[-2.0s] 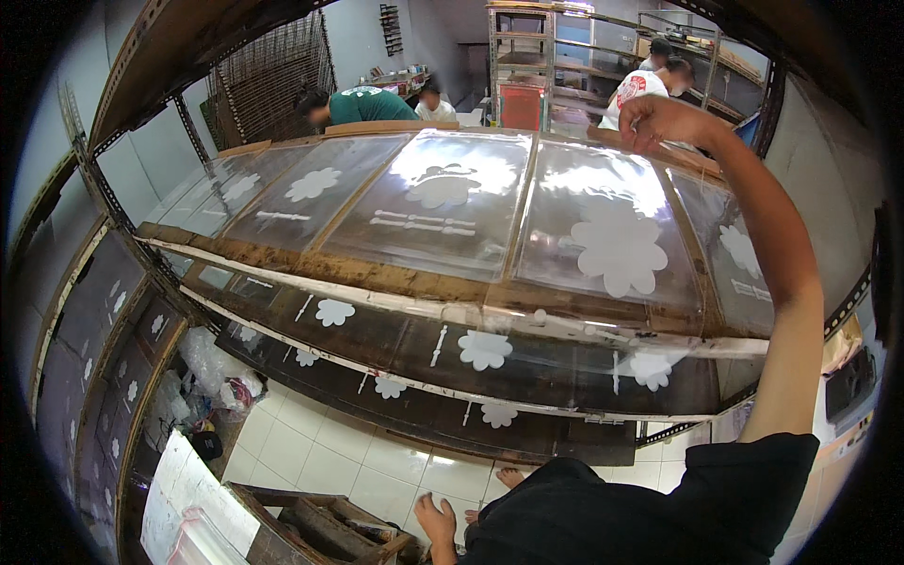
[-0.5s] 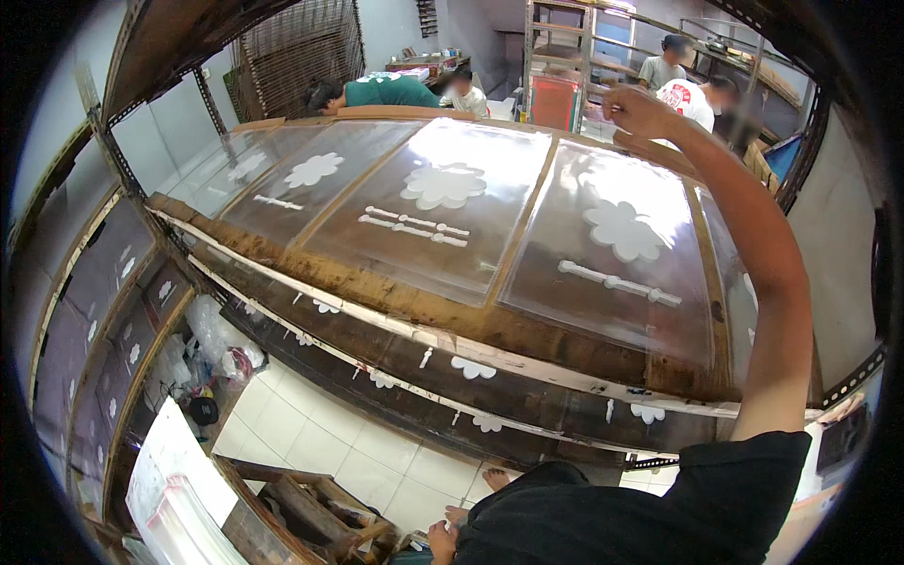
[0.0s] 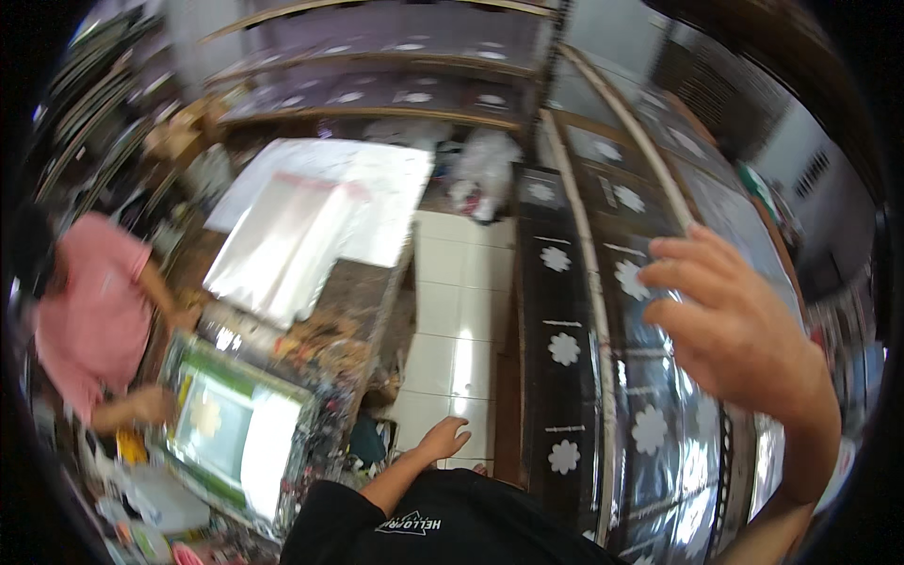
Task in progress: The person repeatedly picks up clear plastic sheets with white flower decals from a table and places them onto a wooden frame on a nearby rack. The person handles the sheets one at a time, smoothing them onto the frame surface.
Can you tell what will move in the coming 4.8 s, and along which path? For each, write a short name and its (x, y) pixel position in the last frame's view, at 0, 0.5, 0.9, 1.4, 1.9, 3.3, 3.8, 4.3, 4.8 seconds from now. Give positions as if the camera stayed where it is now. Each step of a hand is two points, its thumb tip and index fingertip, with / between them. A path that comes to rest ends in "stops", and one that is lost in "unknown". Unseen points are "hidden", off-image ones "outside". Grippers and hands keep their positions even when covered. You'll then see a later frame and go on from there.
clear plastic sheet with white flower: hidden hidden hidden (226, 317) (286, 298) (718, 564) hidden outside outside
left hand: (469, 434)/(466, 421) (432, 396)/(428, 385) (385, 347)/(367, 332) (347, 306)/(318, 282) (339, 280)/(331, 259) (541, 420)/(554, 398) (475, 466)/(477, 457) (462, 468)/(459, 460) (463, 469)/(460, 462)
right hand: (685, 334)/(675, 322) (464, 288)/(459, 290) (518, 401)/(517, 405) (492, 306)/(493, 309) (481, 336)/(481, 339) unknown

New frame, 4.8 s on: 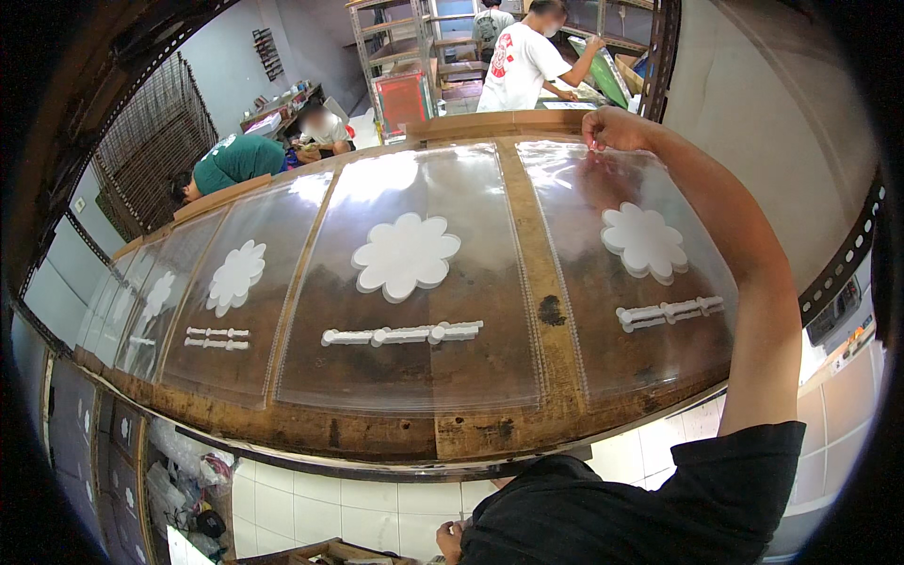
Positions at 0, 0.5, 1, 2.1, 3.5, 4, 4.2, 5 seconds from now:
clear plastic sheet with white flower: hidden hidden hidden hidden outside (348, 507) (383, 436) (561, 266)
left hand: (457, 523)/(452, 523) (456, 526)/(452, 527) (419, 538)/(414, 534) outside (300, 556)/(275, 550) (392, 556)/(359, 545) (402, 554)/(377, 545) outside
right hand: (598, 144)/(595, 146) (578, 100)/(575, 98) (133, 424)/(128, 441) (360, 481)/(364, 480) (257, 542)/(258, 542) (350, 449)/(342, 443) (457, 347)/(444, 334) (623, 243)/(617, 236)

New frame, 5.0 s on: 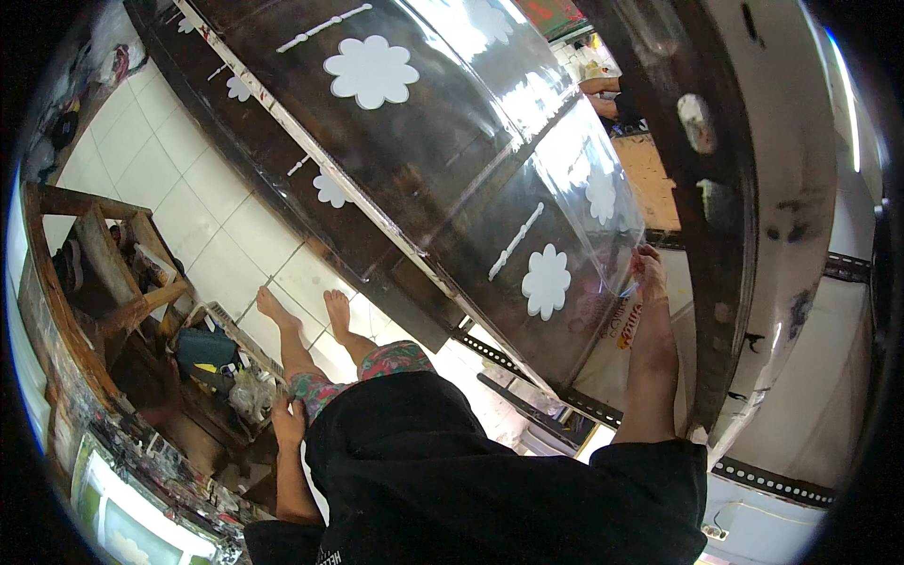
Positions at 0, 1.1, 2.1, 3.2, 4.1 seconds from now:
clear plastic sheet with white flower: hidden hidden hidden (52, 417) (82, 287)
left hand: (295, 401)/(289, 397) (291, 397)/(284, 390) (206, 327)/(198, 317) unknown
right hand: (642, 255)/(645, 245) (637, 250)/(640, 242) (206, 136)/(199, 130) (166, 154)/(165, 155) (92, 171)/(87, 173)

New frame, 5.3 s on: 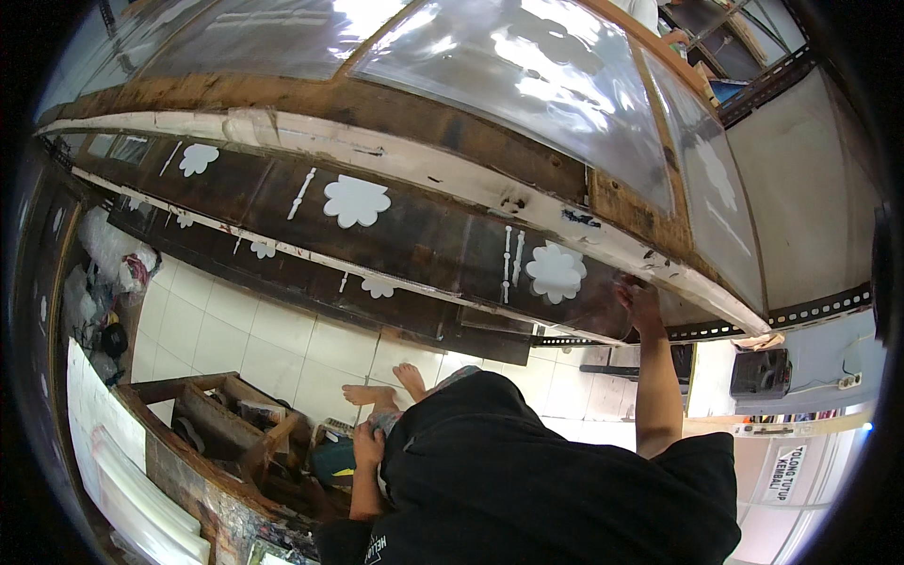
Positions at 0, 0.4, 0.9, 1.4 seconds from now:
right hand: (629, 285)/(626, 273) (635, 285)/(634, 272) (631, 281)/(629, 271) (597, 237)/(597, 225)

